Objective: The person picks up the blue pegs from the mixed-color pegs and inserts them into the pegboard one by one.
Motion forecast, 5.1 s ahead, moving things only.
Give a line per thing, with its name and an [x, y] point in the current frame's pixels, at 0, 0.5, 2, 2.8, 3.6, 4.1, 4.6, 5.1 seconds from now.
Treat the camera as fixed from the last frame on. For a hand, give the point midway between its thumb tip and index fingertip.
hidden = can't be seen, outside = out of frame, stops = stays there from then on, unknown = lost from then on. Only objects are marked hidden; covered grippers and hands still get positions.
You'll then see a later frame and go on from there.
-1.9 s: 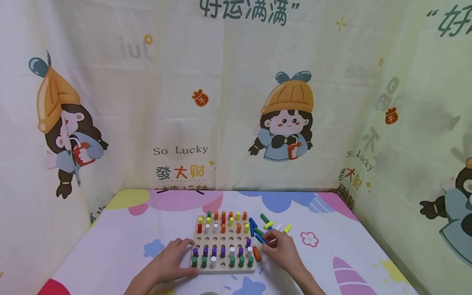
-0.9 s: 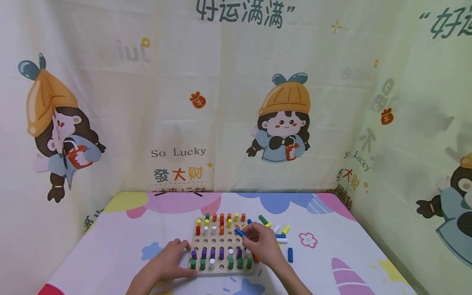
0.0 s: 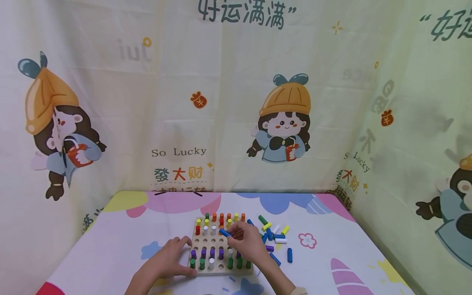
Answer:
blue cylindrical peg: [225, 234] [217, 236] [203, 239] [199, 240] stops
right hand: [226, 240] [219, 242] [205, 240] [200, 239] [196, 237] [198, 238] [203, 241] [212, 243]

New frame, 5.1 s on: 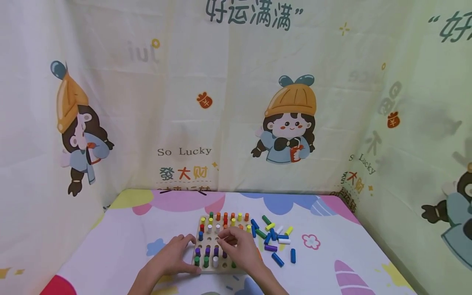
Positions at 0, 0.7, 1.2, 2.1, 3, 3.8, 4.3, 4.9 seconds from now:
right hand: [216, 241] [233, 242] [244, 240] [264, 237] [274, 239] stops

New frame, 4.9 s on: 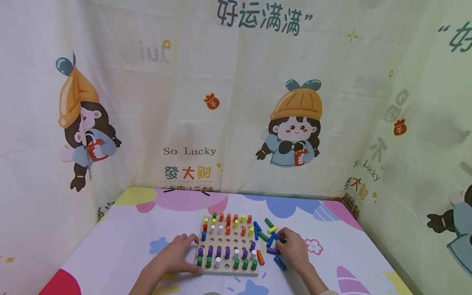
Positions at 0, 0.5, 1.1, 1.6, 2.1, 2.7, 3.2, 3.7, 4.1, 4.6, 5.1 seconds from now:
blue cylindrical peg: [277, 237] [275, 235] [267, 233] [262, 233] [256, 233] [249, 231] [242, 230] [235, 231] [230, 231] [226, 234] [221, 235]
right hand: [279, 242] [277, 241] [269, 238] [263, 239] [257, 240] [250, 238] [242, 235] [235, 237] [230, 238] [226, 239] [222, 241]

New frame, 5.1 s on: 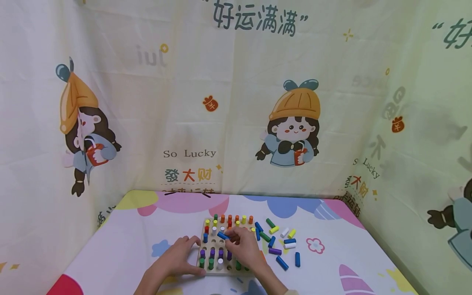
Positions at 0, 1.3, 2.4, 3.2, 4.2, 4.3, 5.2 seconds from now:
blue cylindrical peg: [223, 236] [217, 240] [213, 238] stops
right hand: [223, 242] [217, 242] [213, 238] [215, 241] [229, 236] [230, 236] [246, 231]

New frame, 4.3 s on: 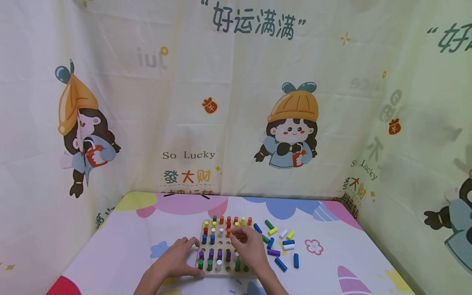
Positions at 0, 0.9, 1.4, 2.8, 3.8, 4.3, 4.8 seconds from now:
right hand: [229, 237] [245, 232] [252, 233] [257, 240] stops

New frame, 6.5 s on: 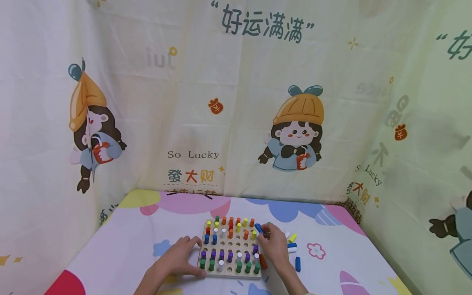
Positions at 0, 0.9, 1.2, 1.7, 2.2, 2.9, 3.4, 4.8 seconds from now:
blue cylindrical peg: [259, 229] [248, 229] [244, 232] [237, 235] [230, 237] [226, 239] stops
right hand: [259, 235] [248, 236] [244, 238] [237, 241] [230, 243] [227, 243] [225, 241] [229, 242]

